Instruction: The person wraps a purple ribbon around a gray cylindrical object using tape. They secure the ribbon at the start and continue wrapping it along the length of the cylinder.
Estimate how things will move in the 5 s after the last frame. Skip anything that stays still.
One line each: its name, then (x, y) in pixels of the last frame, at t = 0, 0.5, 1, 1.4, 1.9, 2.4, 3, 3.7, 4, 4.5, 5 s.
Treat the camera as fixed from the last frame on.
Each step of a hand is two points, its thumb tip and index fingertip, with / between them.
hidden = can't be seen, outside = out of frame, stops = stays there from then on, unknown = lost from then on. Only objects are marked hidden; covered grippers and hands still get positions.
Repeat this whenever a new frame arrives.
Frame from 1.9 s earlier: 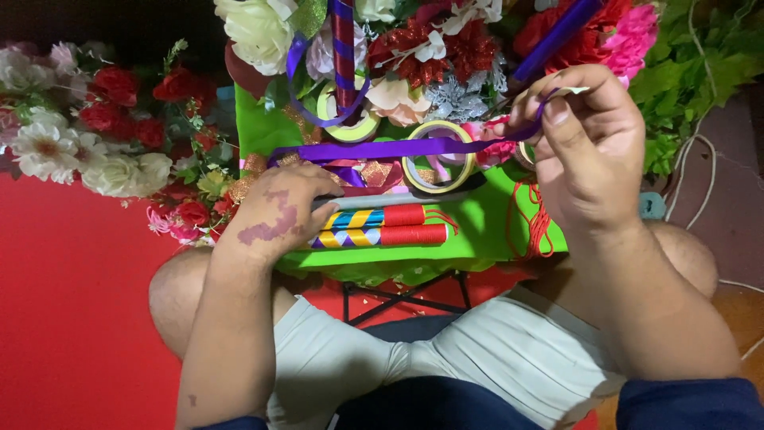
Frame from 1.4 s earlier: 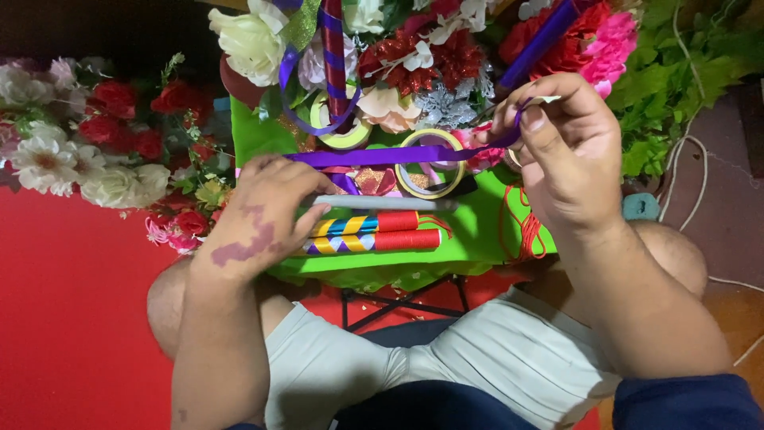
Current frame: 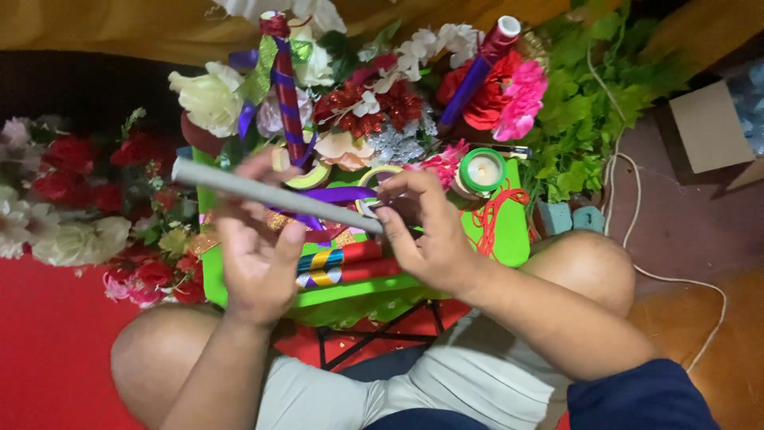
gray tube: (277, 197) (230, 260) (291, 252) (346, 245) (338, 250) (330, 261) (317, 276) (307, 280) (303, 282) (295, 286) (282, 289)
purple satin ribbon: (340, 195) (326, 198) (487, 275) (418, 263) (400, 230) (397, 234) (409, 267) stops
left hand: (292, 224)/(251, 178) (232, 273)/(242, 234) (280, 233)/(304, 216) (342, 243)/(361, 228) (352, 241)/(374, 236) (349, 237)/(356, 261) (360, 242)/(367, 236) (358, 245)/(358, 233) (357, 245)/(355, 231) (357, 246)/(353, 232) (362, 246)/(348, 241)
right hand: (381, 214)/(386, 188) (421, 191)/(441, 158) (603, 271)/(670, 192) (374, 223)/(375, 191) (369, 232)/(374, 205) (362, 238)/(369, 216) (369, 233)/(373, 222) (365, 232)/(370, 223) (365, 233)/(368, 221) (366, 234)/(372, 223) (369, 232)/(376, 232)

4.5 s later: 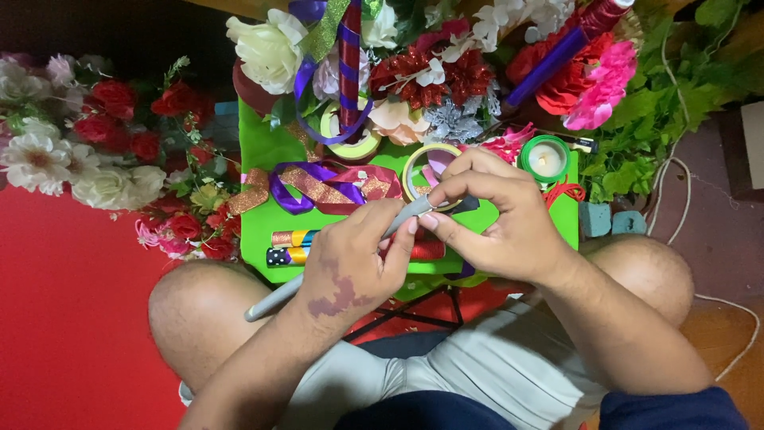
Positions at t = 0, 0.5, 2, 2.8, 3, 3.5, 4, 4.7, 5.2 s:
gray tube: (341, 259) (328, 261) (328, 256) (327, 256) (328, 256) (337, 253) (338, 263) (415, 218) (417, 219)
purple satin ribbon: (466, 265) (467, 261) (465, 262) (461, 271) (460, 272) (460, 274) (451, 241) (479, 236) (477, 235)
left hand: (411, 226)/(406, 211) (415, 227)/(400, 219) (410, 221)/(400, 204) (409, 221)/(400, 200) (412, 221)/(400, 201) (417, 227)/(409, 222) (423, 241)/(413, 241) (433, 181)/(441, 212) (436, 178)/(445, 219)
right hand: (424, 215)/(432, 204) (427, 213)/(434, 214) (426, 212)/(425, 204) (423, 210)/(424, 202) (425, 206)/(429, 203) (426, 219)/(432, 215) (428, 237)/(438, 232) (459, 193)/(473, 173) (454, 193)/(470, 182)

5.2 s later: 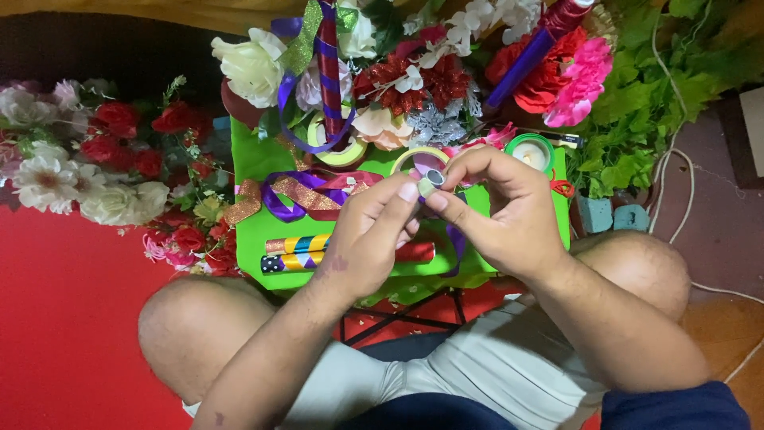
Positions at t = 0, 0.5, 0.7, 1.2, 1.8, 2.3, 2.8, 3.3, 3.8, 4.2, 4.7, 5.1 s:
purple satin ribbon: (455, 235) (426, 208) (425, 209) (431, 197) (433, 203) (431, 202) (437, 184) (432, 186) (431, 191) (432, 188) (431, 192) (424, 197)
left hand: (410, 181)/(423, 220) (411, 178)/(428, 219) (417, 172)/(438, 225) (416, 201)/(439, 215) (427, 193)/(426, 239) (419, 190)/(433, 235) (421, 205)/(434, 201) (406, 199)/(438, 203) (405, 197)/(434, 194) (406, 194)/(429, 183) (406, 198)/(430, 189) (405, 203)/(425, 203)
right hand: (431, 195)/(445, 184) (426, 203)/(438, 164) (427, 205)/(423, 172) (440, 193)/(429, 186) (428, 204)/(424, 192) (431, 203)/(422, 194) (446, 192)/(445, 182) (441, 193)/(447, 188) (440, 199)/(447, 199) (438, 197)/(447, 199) (442, 195)/(448, 198) (431, 201)/(439, 202)

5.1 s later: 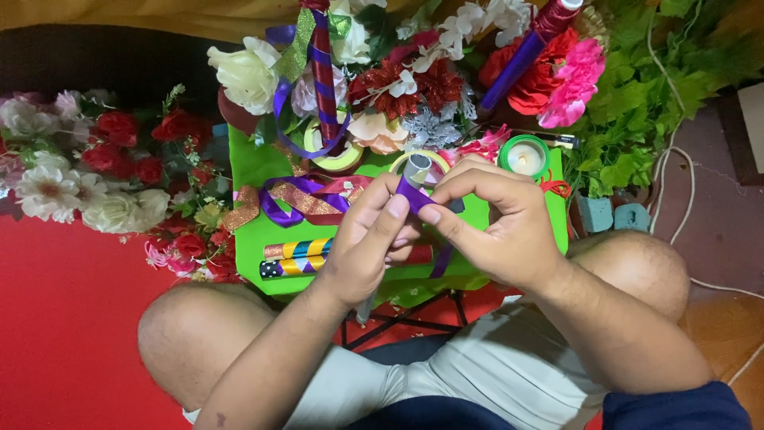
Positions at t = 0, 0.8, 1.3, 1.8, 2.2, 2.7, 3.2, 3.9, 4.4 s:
left hand: (399, 206)/(419, 206) (399, 201)/(420, 208) (398, 194)/(419, 209) (398, 205)/(417, 193) (396, 210)/(419, 200) (391, 197)/(418, 201) (392, 195)/(419, 204) (394, 190)/(422, 218) (406, 216)/(432, 222)

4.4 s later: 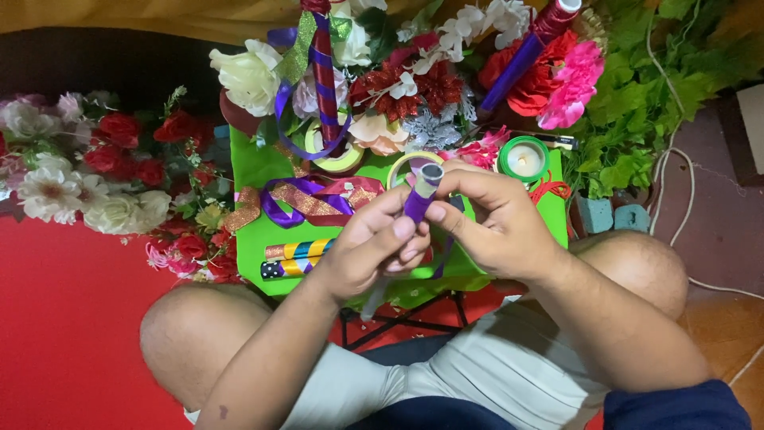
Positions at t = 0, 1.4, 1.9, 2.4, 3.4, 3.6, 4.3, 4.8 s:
left hand: (407, 216)/(432, 222) (418, 211)/(432, 244) (420, 211)/(434, 244) (423, 214)/(435, 246) (420, 211)/(429, 243) (423, 209)/(429, 237) (416, 215)/(425, 251) (405, 205)/(429, 218)
right hand: (426, 199)/(419, 203) (439, 191)/(436, 192) (438, 194)/(433, 190) (442, 189)/(434, 190) (443, 189)/(433, 193) (441, 188)/(434, 194) (438, 199)/(429, 195) (421, 213)/(432, 210)

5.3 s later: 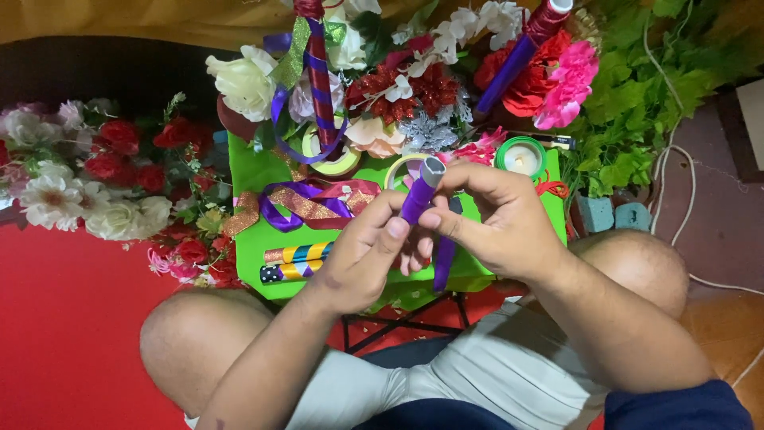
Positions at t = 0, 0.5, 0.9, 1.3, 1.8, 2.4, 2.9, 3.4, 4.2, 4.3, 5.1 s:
gray tube: (396, 235) (392, 232) (393, 235) (391, 237) (392, 241) (388, 229) (385, 233) (384, 235) (384, 230) (382, 232) (386, 250)
purple satin ribbon: (417, 204) (409, 203) (408, 206) (409, 209) (405, 208) (401, 197) (396, 198) (396, 202) (396, 200) (394, 202) (405, 225)
left hand: (400, 216)/(430, 218) (396, 214)/(423, 216) (389, 216)/(427, 220) (392, 215)/(421, 228) (391, 207)/(421, 229) (390, 219)/(413, 220) (390, 221)/(404, 218) (381, 222)/(408, 217) (381, 220)/(394, 207) (377, 219)/(396, 211) (389, 230)/(411, 238)
right hand: (422, 215)/(425, 198) (416, 212)/(415, 199) (410, 216)/(410, 206) (408, 217)/(410, 213) (410, 212)/(408, 208) (411, 207)/(415, 210) (412, 204)/(410, 208) (408, 213)/(409, 211) (409, 216)/(413, 220) (406, 219)/(410, 222) (411, 216)/(407, 210)

